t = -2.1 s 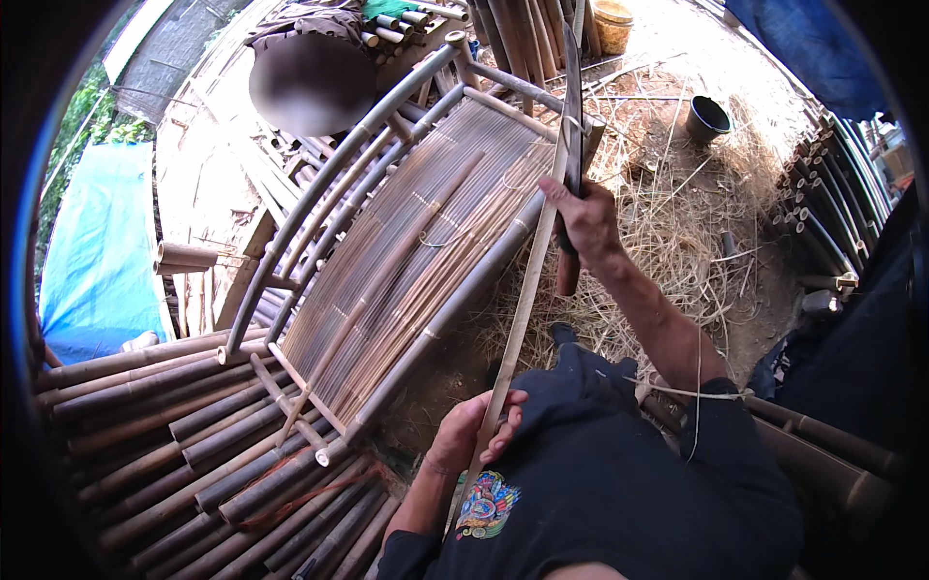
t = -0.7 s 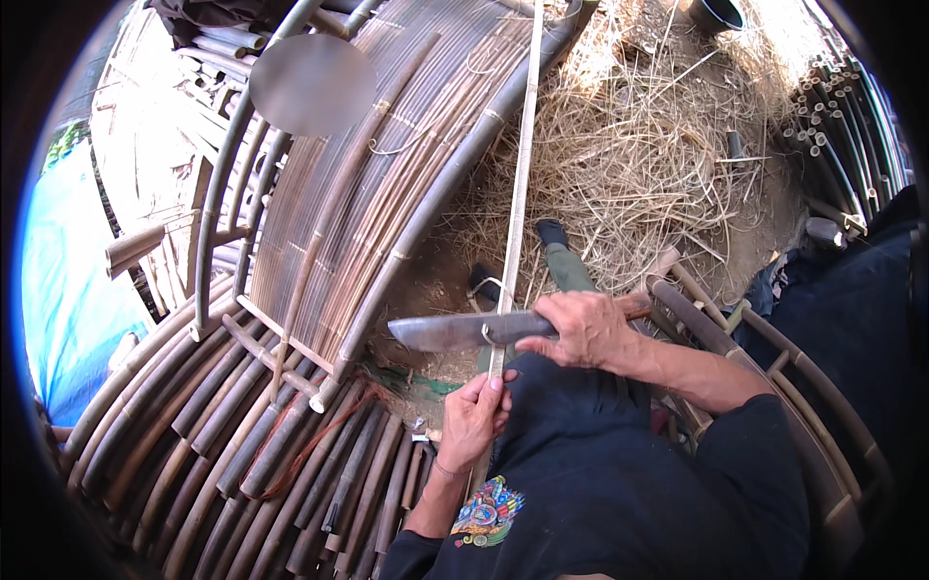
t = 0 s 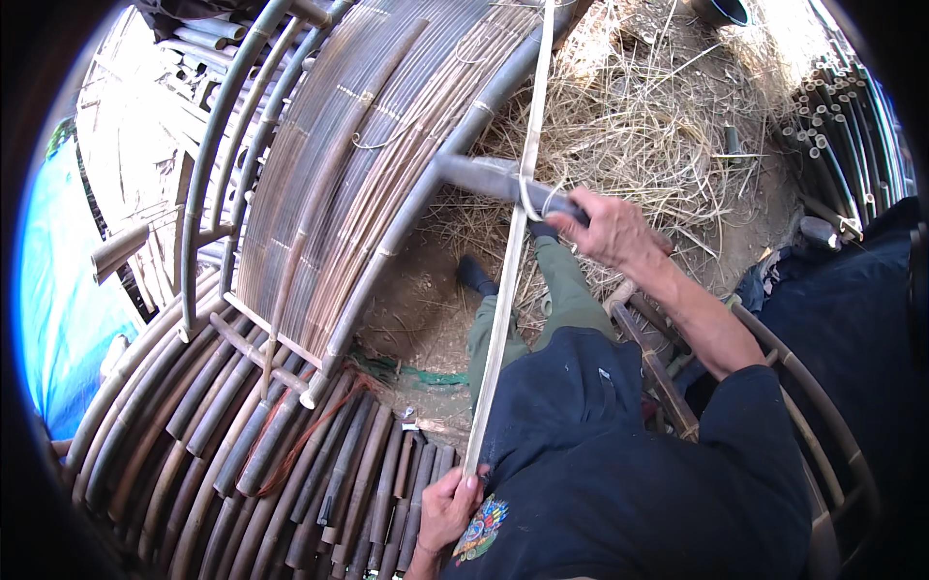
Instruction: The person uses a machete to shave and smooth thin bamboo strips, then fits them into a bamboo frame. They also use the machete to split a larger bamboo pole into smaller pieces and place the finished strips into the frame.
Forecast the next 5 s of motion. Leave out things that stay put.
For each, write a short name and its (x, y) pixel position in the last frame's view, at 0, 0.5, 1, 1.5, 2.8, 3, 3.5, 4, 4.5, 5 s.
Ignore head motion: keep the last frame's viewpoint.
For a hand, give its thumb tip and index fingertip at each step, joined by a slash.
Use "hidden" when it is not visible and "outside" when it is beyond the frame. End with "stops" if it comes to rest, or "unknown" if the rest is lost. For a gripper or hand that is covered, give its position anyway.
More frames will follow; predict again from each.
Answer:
machete: (534, 194) (501, 306) (547, 158) (607, 75) (539, 139) (625, 60) (454, 360) (541, 237) (669, 126) (530, 194)
thin pale bamboo strip: (517, 232) (500, 214) (514, 217) (573, 221) (485, 289) (513, 270) (435, 252) (494, 272) (498, 227) (482, 313)
left hand: (474, 475)/(486, 468) (477, 464)/(494, 471) (485, 483)/(497, 491) (483, 497)/(495, 504) (463, 451)/(466, 411) (453, 482)/(458, 452) (426, 403)/(453, 388) (451, 450)/(466, 434) (424, 478)/(438, 470) (461, 419)/(490, 393)
right hand: (550, 222)/(578, 215) (529, 321)/(554, 287) (565, 190)/(587, 188) (598, 73)/(594, 99) (567, 238)/(610, 193) (648, 140)/(669, 131) (485, 399)/(529, 335) (573, 300)/(613, 243) (678, 193)/(638, 149) (487, 260)/(502, 264)

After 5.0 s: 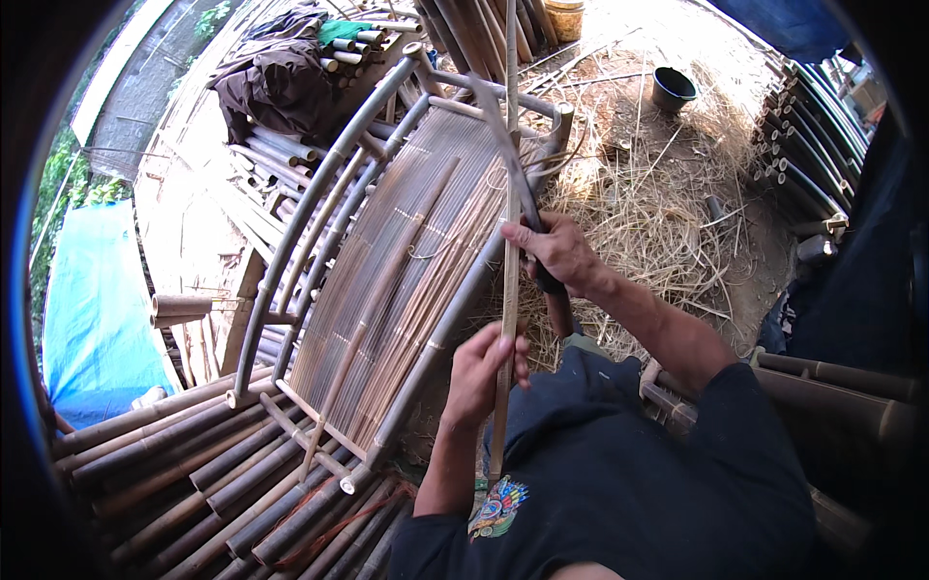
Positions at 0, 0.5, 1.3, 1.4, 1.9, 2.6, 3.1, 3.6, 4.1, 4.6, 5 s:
machete: (524, 196) (521, 227) (576, 156) (578, 150) (514, 265) (567, 148) (644, 100) (524, 265) (579, 167) (633, 135) (604, 131)
thin pale bamboo strip: (511, 261) (512, 258) (545, 262) (544, 268) (511, 249) (540, 275) (512, 321) (526, 255) (534, 284) (554, 285) (545, 287)
left hand: (504, 344)/(523, 335) (511, 356)/(524, 354) (510, 418)/(527, 413) (515, 417)/(533, 406) (511, 346)/(510, 326) (509, 431)/(509, 408) (475, 476)/(480, 463) (504, 388)/(507, 362) (481, 461)/(486, 435) (498, 441)/(504, 436) (498, 425)/(513, 410)
right hand: (510, 226)/(519, 242) (539, 257)/(562, 241) (565, 166)/(565, 184) (552, 169)/(559, 190) (529, 299)/(556, 269) (583, 171)/(602, 181) (642, 116)/(655, 138) (540, 294)/(566, 268) (597, 191)/(616, 187) (620, 133)/(604, 149) (582, 117)/(590, 145)

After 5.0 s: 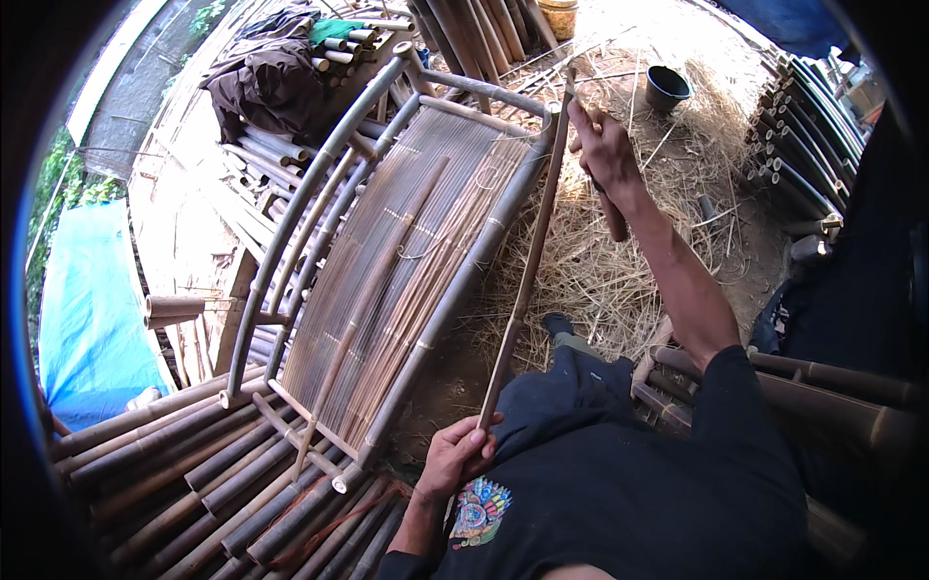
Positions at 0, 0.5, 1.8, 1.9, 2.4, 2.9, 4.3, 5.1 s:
machete: (588, 130) (486, 276) (568, 127) (597, 112) (478, 315) (507, 231) (586, 77) (433, 267)
thin pale bamboo strip: (525, 290) (480, 263) (515, 300) (528, 306) (473, 241) (498, 255) hidden (292, 438)
left hand: (479, 428)/(495, 412) (483, 364)/(478, 339) (472, 472)/(472, 451) (468, 485)/(470, 468) (465, 344)/(469, 318) (486, 368)/(486, 336) (535, 411)/(528, 386) (216, 549)/(230, 532)
right hand: (565, 117)/(574, 145) (502, 310)/(534, 288) (586, 155)/(610, 167) (614, 128)/(632, 148) (506, 329)/(524, 290) (522, 270)/(542, 252) (605, 98)/(610, 121) (424, 269)/(431, 290)

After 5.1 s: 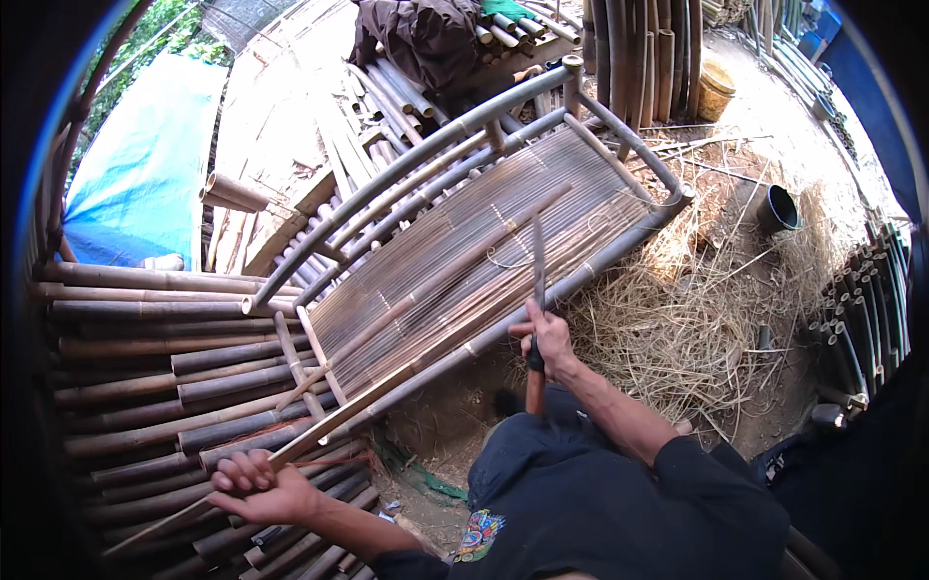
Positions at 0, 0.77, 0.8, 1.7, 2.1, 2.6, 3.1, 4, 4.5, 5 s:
machete: (539, 302) (507, 155) (507, 155) (449, 128) (449, 127) (446, 124) (447, 122) (463, 122) (583, 139) (557, 121)
thin pale bamboo strip: (341, 416) (388, 218) (389, 215) (368, 237) (389, 255) (394, 252) (394, 254) (419, 235) (465, 198) (465, 198)
left hand: (206, 497)/(231, 487) (231, 286)/(240, 277) (232, 280)/(241, 271) (324, 275)/(315, 288) (348, 277)/(334, 293) (349, 273)/(339, 288) (350, 274)/(340, 289) (408, 246)/(396, 242) (458, 217)/(440, 205) (455, 219)/(438, 206)
right hand: (531, 301)/(525, 320) (496, 150)/(498, 157) (496, 149)/(497, 156) (456, 136)/(452, 125) (451, 135)/(454, 128) (449, 134)/(452, 128) (451, 132)/(455, 126) (457, 131)/(463, 127) (588, 144)/(586, 136) (564, 117)/(566, 118)

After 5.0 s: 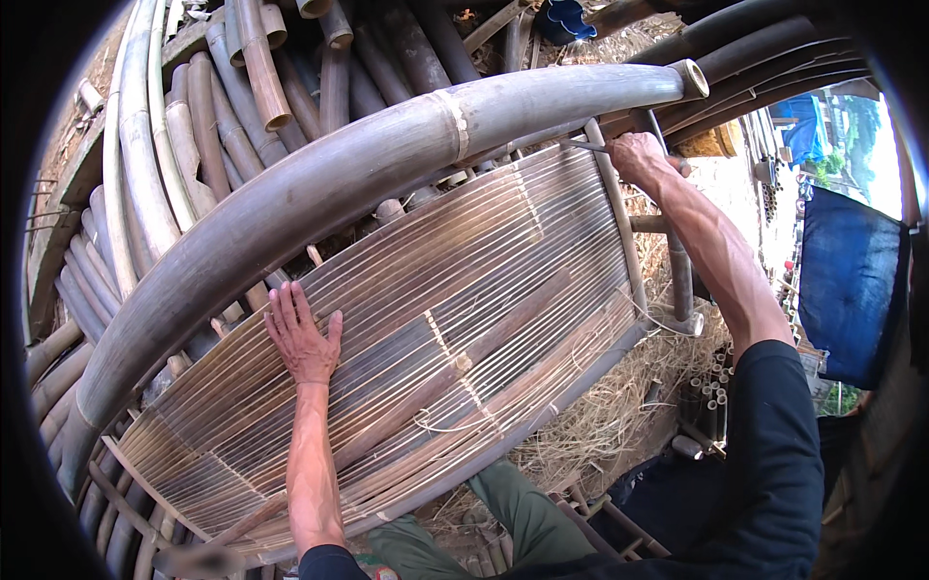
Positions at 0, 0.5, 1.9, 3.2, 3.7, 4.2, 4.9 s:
machete: (598, 148) (586, 148) hidden outside outside outside outside
thin pale bamboo strip: (356, 245) (352, 249) (201, 363) hidden hidden hidden hidden
wide brown bamboo slat: (404, 407) (404, 407) (404, 407) outside outside hidden hidden
left hand: (334, 314)/(295, 283) (309, 272)/(299, 286) (182, 397)/(157, 394) outside unknown
right hand: (620, 155)/(617, 155) (606, 157)/(600, 149) (652, 409)/(657, 382) outside outside outside outside

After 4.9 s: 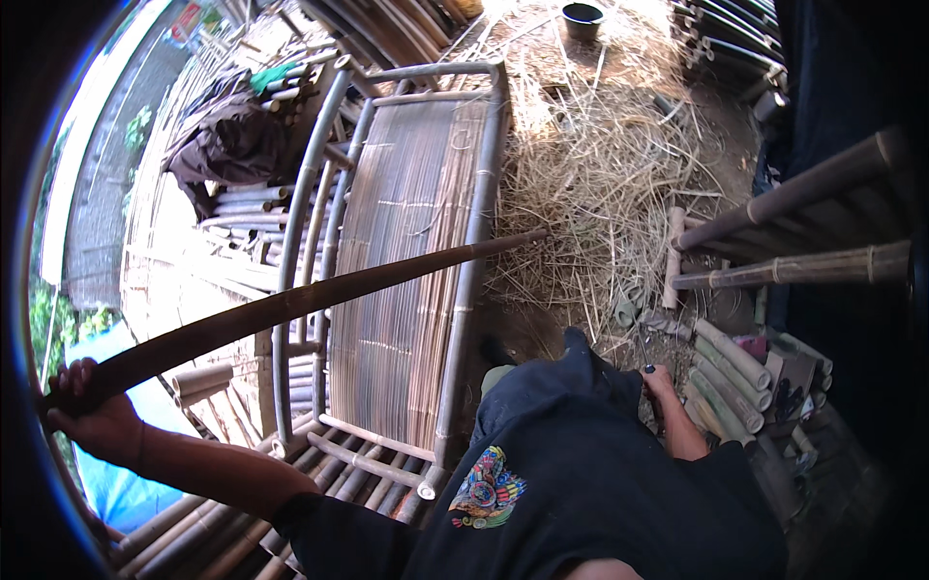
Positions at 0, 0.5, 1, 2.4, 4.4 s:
machete: (646, 355) (664, 373) (674, 367) (716, 265) (711, 346)
wide brown bamboo slat: (312, 297) (350, 205) outside (451, 159) hidden
right hand: (637, 372)/(644, 379) (657, 383)/(664, 388) (660, 375)/(662, 383) (707, 311)/(704, 293) (695, 363)/(691, 371)

